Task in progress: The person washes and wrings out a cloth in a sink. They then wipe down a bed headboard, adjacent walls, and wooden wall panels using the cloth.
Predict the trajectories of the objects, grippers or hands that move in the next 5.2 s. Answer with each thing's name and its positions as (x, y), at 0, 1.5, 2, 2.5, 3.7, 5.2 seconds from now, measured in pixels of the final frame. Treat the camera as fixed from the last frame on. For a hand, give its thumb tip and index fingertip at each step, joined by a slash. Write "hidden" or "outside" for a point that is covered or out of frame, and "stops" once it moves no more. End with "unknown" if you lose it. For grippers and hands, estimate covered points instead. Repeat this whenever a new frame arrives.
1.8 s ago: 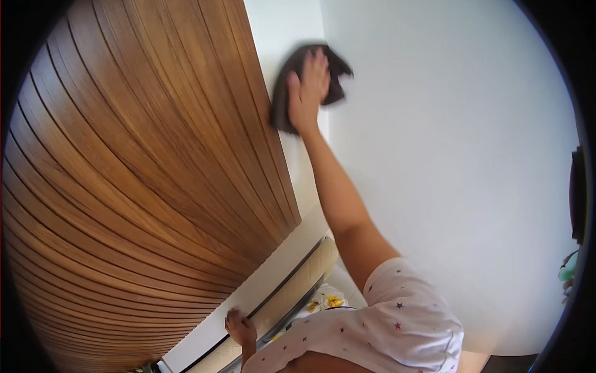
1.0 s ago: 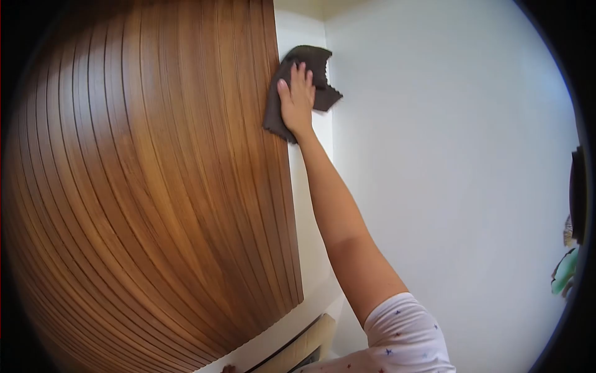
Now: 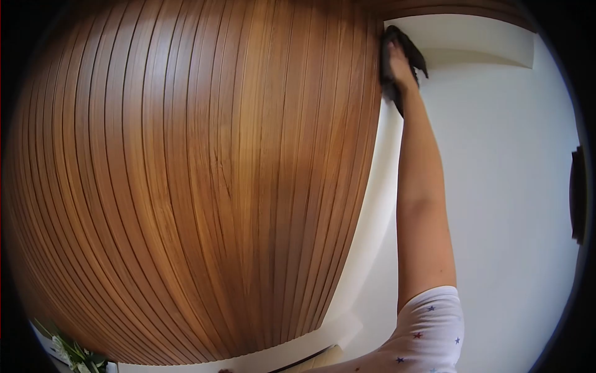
dark grey cloth: (399, 65) hidden hidden hidden (481, 238) (407, 250)

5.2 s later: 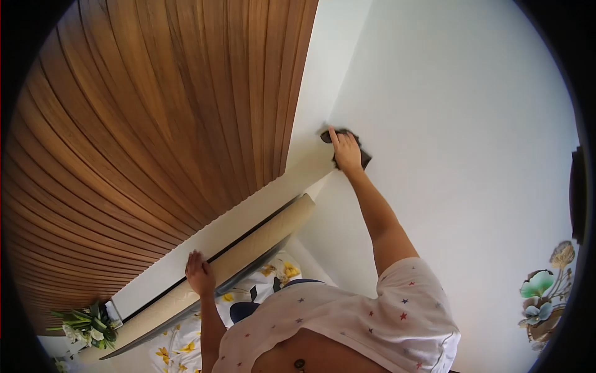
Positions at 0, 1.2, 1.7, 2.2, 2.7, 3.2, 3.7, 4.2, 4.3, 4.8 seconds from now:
dark grey cloth: (346, 147) (237, 234) hidden outside hidden hidden hidden hidden hidden (178, 199)
left hand: (204, 264)/(199, 253) (229, 219)/(246, 213) unknown
right hand: (339, 139)/(335, 123) (257, 216)/(250, 205) (270, 230)/(277, 213) (273, 235)/(278, 220) (271, 237)/(276, 221) (264, 240)/(268, 226) unknown

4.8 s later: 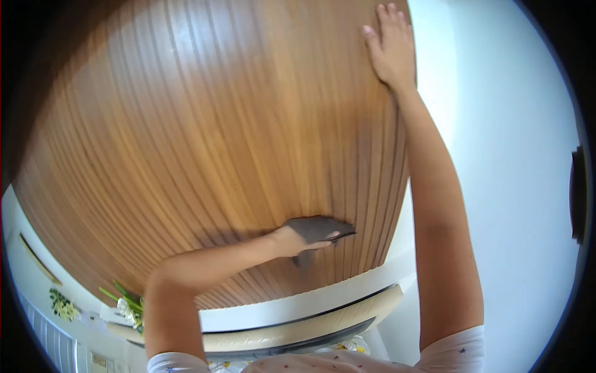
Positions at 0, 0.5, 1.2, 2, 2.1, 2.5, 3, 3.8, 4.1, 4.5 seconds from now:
dark grey cloth: (317, 229) (350, 111) (328, 234) (179, 188) (212, 240) (158, 142) (48, 153) (90, 81) (51, 179) (84, 142)
left hand: (312, 234)/(337, 224) (350, 138)/(382, 100) (321, 256)/(349, 240) (188, 207)/(199, 176) (207, 247)/(235, 237) (160, 159)/(180, 127) (50, 139)/(38, 136) (96, 54)/(83, 31) (56, 164)/(42, 161) (96, 128)/(80, 101)
right hand: (368, 29)/(383, 7) (376, 31)/(387, 9) (378, 33)/(386, 11) (376, 35)/(381, 12) (375, 35)/(381, 12) (266, 39)/(271, 8) (229, 57)/(231, 25) (228, 56)/(229, 22) stops

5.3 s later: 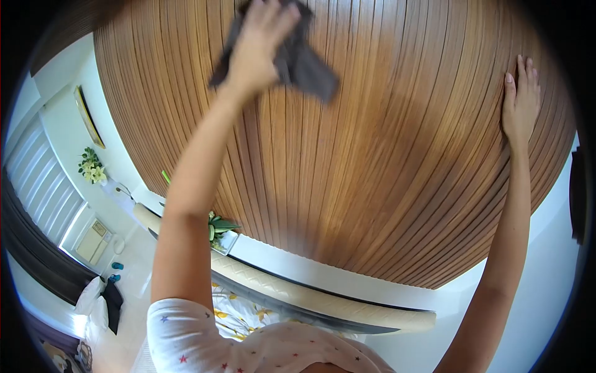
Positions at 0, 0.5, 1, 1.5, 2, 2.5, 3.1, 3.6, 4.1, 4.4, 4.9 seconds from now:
dark grey cloth: (279, 54) (270, 178) (282, 208) (378, 91) (339, 256) (395, 7) (396, 266) (482, 233) (436, 241) (420, 244) (464, 208)
left hand: (300, 53)/(299, 12) (290, 181)/(278, 154) (293, 223)/(296, 196) (394, 92)/(428, 61) (349, 240)/(363, 246) (449, 17)/outside (400, 255)/(418, 246) (456, 220)/(477, 179) unknown
right hand: (509, 76)/(519, 55) (509, 76)/(519, 63) (508, 77)/(521, 60) (510, 76)/(523, 62) (511, 78)/(524, 63) (518, 83)/(524, 64) (505, 201)/(496, 200) (521, 235)/(492, 206) unknown

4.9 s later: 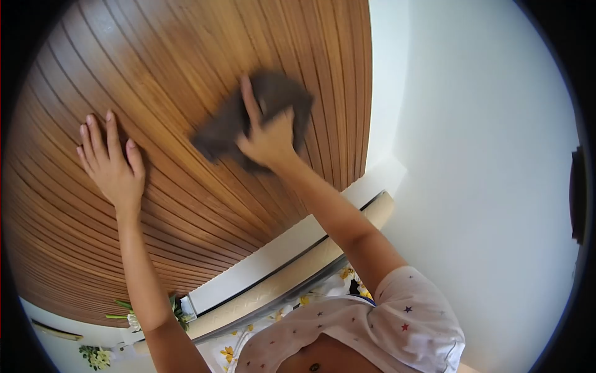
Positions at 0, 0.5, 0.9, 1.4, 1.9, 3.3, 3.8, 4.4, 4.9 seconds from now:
dark grey cloth: (256, 119) (335, 135) (357, 147) (344, 98) (371, 182) (362, 194) (330, 219) (287, 250) (237, 287)
left hand: (127, 137)/(111, 109) (133, 134)/(117, 105) (130, 135)/(113, 106) (132, 134)/(116, 105) (138, 136)/(121, 111) (117, 145)/(103, 132) unknown
right hand: (242, 131)/(249, 84) (330, 132)/(347, 121) (351, 137)/(349, 143) (336, 90)/(349, 84) (369, 173)/(378, 169) (363, 204)/(366, 192) unknown

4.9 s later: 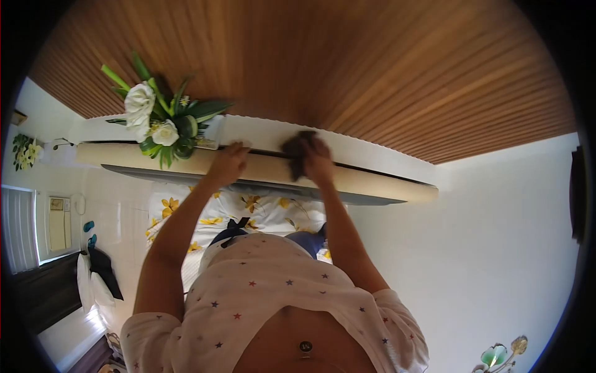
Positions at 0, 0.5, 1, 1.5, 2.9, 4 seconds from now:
dark grey cloth: (301, 152) (304, 145) (287, 153) (345, 142) hidden hidden
left hand: (243, 165)/(247, 150) (236, 180)/(242, 155) (232, 179)/(239, 161) (231, 178)/(241, 161) (238, 179)/(248, 167) unknown
right hand: (307, 157)/(305, 138) (296, 145)/(306, 129) (291, 161)/(286, 151) (355, 140)/(358, 133) unknown

